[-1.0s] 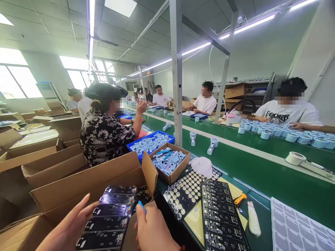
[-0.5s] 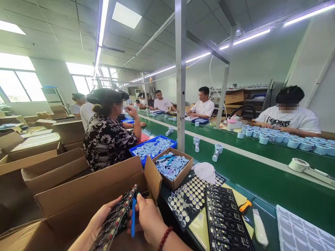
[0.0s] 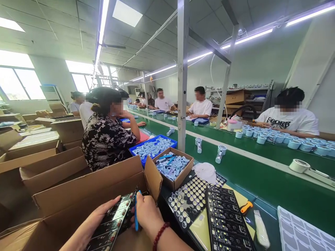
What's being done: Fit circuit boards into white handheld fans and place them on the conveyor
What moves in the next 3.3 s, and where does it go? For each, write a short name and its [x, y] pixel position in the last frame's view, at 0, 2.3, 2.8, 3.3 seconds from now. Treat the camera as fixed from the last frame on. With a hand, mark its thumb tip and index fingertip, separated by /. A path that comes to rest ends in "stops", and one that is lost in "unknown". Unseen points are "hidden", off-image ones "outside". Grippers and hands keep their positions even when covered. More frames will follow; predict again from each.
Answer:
black circuit board panel: [113, 223] [114, 217] [111, 213] [113, 217]
blue-handled cutters: [137, 209] [136, 209] [135, 205] [127, 218]
right hand: [137, 192]/[132, 208] [137, 189]/[130, 203] [133, 207]/[130, 226] [132, 202]/[126, 219]

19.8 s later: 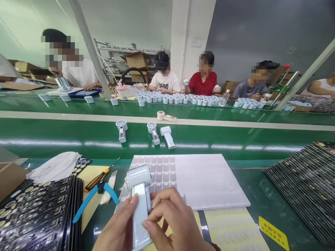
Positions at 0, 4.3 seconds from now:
white handheld fan: [140, 204] [204, 137]
right hand: [151, 224]/[152, 226] outside/[144, 250]

